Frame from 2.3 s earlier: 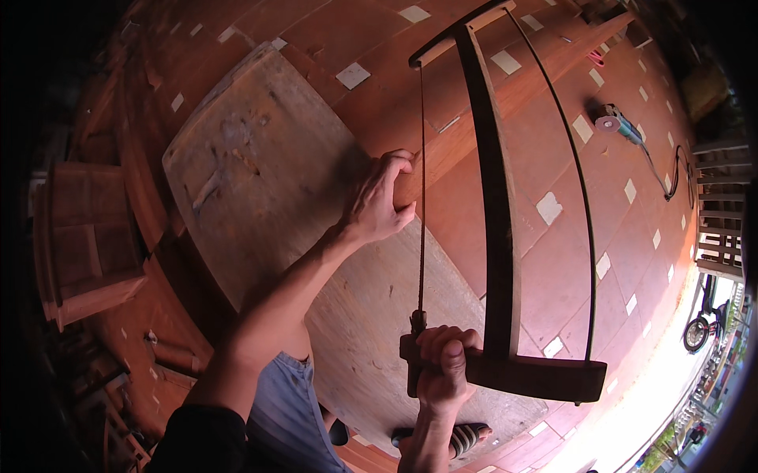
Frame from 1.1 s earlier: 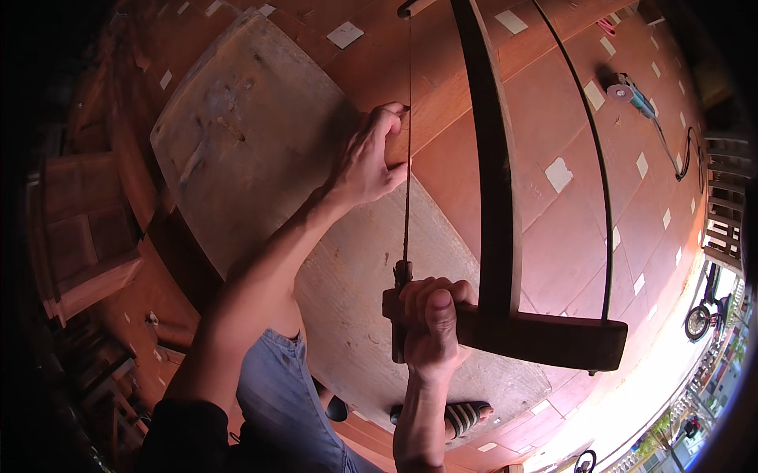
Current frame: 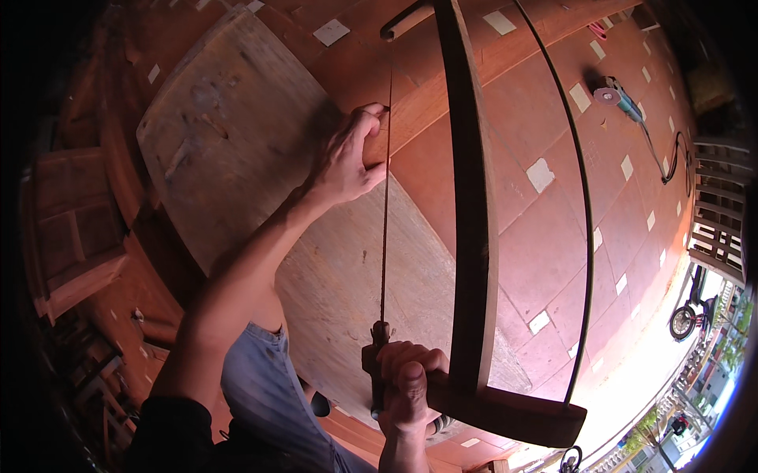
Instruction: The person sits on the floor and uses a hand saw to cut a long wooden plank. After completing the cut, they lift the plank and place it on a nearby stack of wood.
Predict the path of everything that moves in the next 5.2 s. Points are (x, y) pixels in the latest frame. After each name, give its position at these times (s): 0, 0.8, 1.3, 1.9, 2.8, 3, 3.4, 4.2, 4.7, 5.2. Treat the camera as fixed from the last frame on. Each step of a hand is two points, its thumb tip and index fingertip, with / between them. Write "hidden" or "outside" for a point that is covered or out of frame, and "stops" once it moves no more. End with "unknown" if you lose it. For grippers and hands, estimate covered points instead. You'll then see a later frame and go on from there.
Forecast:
wooden frame saw: (474, 189) (475, 208) (474, 112) (470, 110) (467, 150) (484, 220) (460, 128) (466, 113) (469, 182) (488, 226)
left hand: (387, 156)/(384, 115) (384, 159)/(371, 128) (380, 167)/(376, 126) (381, 171)/(379, 131) (372, 168)/(373, 129) (372, 171)/(369, 133) (377, 171)/(376, 135) (370, 173)/(376, 121) (363, 176)/(366, 124) (368, 175)/(369, 120)
right hand: (414, 361)/(411, 371) (410, 397)/(405, 407) (426, 223)/(418, 255) (423, 216)/(413, 249) (414, 296)/(405, 320) (405, 441)/(393, 446) (416, 239)/(406, 267) (418, 205)/(407, 241) (414, 354)/(401, 376) (398, 422)/(392, 429)

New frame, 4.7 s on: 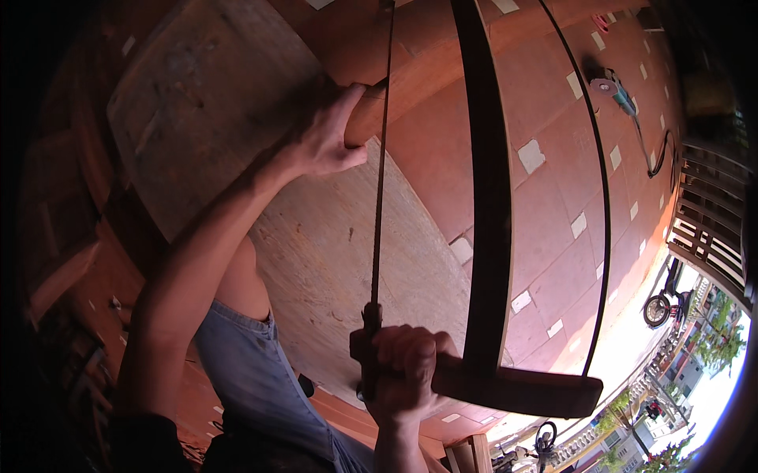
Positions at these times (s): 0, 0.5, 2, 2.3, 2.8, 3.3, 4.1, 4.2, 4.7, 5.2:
wooden frame saw: (489, 160) (505, 208) (490, 190) (489, 94) (465, 108) (502, 173) (493, 19) outside hidden (165, 58)
long reddish wooden plank: (503, 33) (539, 54) (492, 52) (496, 49) (407, 11) outside outside outside hidden hidden
left hand: (362, 145)/(368, 89) (368, 144)/(372, 86) (366, 147)/(372, 88) (370, 144)/(380, 92) (370, 151)/(375, 95) (383, 145)/(383, 93) (377, 144)/(376, 101) (376, 144)/(378, 87) (390, 208)/(408, 155) (347, 219)/(360, 188)
right hand: (429, 342)/(412, 365) (413, 414)/(403, 420) (421, 374)/(404, 384) (439, 181)/(418, 213) (443, 296)/(421, 323) (428, 410)/(412, 420) (485, 216)/(466, 247) (525, 312)/(500, 320) (294, 275)/(320, 285) (190, 108)/(194, 99)

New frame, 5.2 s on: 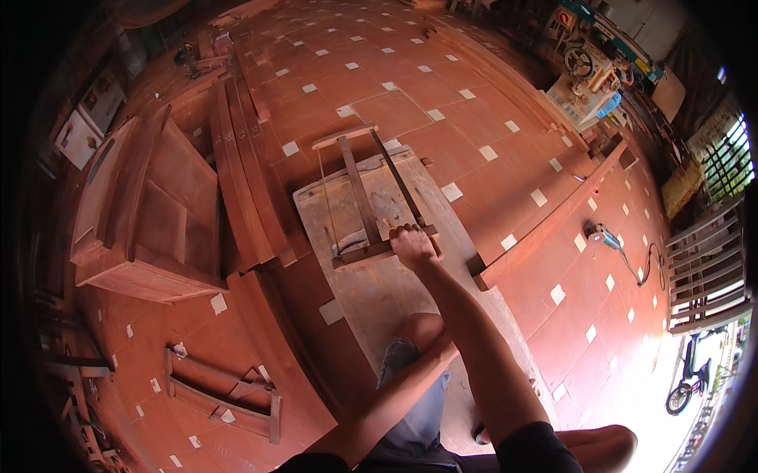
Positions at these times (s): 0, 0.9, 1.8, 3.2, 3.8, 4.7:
long reddish wooden plank: (566, 210) (594, 209) (595, 170) (498, 315) (433, 435) (423, 469)
left hand: (460, 328)/(470, 311) (482, 283)/(474, 260) (491, 281)/(472, 260) (304, 456)/(287, 443) (410, 421)/(390, 418) (422, 436)/(401, 430)
right hand: (394, 241)/(395, 236) (546, 295)/(546, 289) (558, 224)/(566, 217) (538, 259)/(529, 248) (462, 330)/(454, 325) (452, 315)/(434, 312)

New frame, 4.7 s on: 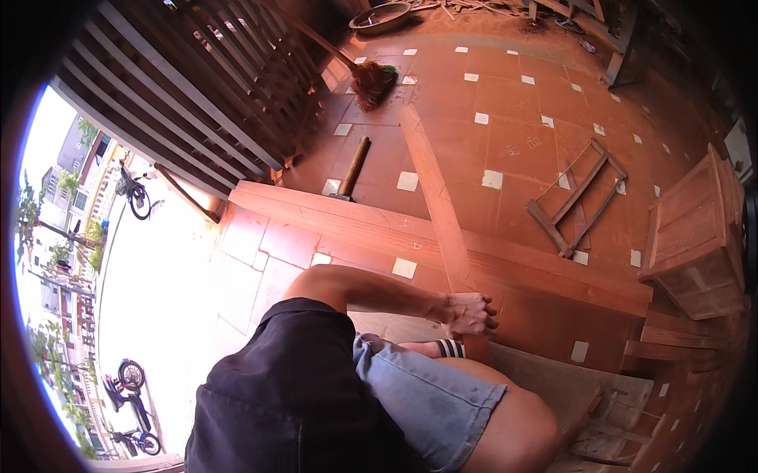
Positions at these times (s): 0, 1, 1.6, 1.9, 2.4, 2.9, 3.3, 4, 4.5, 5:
long reddish wooden plank: (474, 337) (397, 281) (522, 315) (517, 306) (513, 293) (502, 298) (516, 298) (537, 304) (532, 298) (535, 308)
left hand: (456, 336)/(484, 330) (350, 275)/(353, 262) (351, 273)/(364, 246) (396, 284)/(405, 261) (380, 246)/(390, 271) (396, 252)/(398, 263) (394, 240)/(404, 254) (415, 251)/(422, 268) (392, 242)/(402, 258) (397, 246)/(407, 262)
right hand: (506, 441)/(526, 434) (550, 340)/(564, 324) (465, 302)/(470, 288) (452, 294)/(457, 289) (483, 284)/(489, 278) (567, 356)/(570, 358) (553, 337)/(557, 339) (530, 297)/(530, 321) (529, 283)/(532, 308) (545, 301)/(536, 308)

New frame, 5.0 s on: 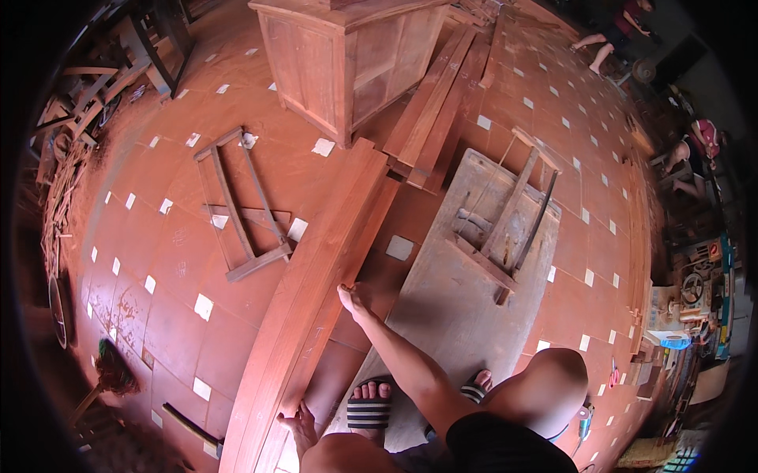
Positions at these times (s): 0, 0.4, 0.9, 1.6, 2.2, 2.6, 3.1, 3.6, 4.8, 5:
wooden frame saw: (510, 203) (510, 203) (505, 198) (502, 193) (498, 192) (502, 185) (496, 189) (507, 194) (512, 167) (512, 167)
long reddish wooden plank: (334, 303) (361, 272) (361, 272) (361, 272) (361, 272) (361, 272) (361, 272) (361, 272) hidden hidden
left hand: (263, 413)/(280, 402) (297, 360)/(309, 360) (370, 240)/(367, 238) (432, 313)/(423, 295) (419, 315)/(410, 297) (428, 311)/(423, 292) (417, 316)/(412, 297) (430, 288)/(421, 271) (623, 158)/(617, 155) (666, 125)/(660, 123)
right hand: (332, 280)/(337, 289) (442, 274)/(449, 270) (475, 277)/(477, 266) (477, 275)/(478, 261) (487, 268)/(486, 261) (502, 257)/(502, 247) (488, 260)/(493, 251) (523, 291)/(527, 290) (666, 333)/(665, 335) (684, 282)/(683, 283)

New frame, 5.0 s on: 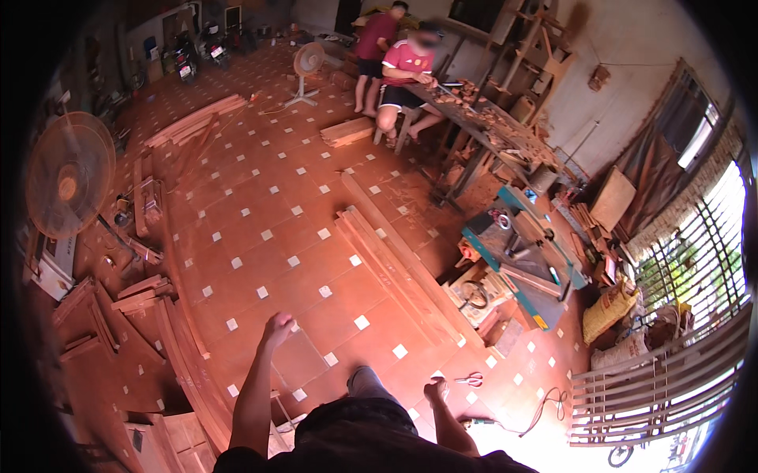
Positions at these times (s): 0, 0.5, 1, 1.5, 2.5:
left hand: (292, 323)/(288, 323) (240, 333)/(240, 338) (237, 267)/(240, 271) (232, 135)/(232, 134) (298, 70)/(297, 72)
right hand: (428, 387)/(432, 380) (412, 309)/(416, 314) (349, 192)/(353, 192) (346, 175)/(349, 178) (352, 83)/(354, 85)

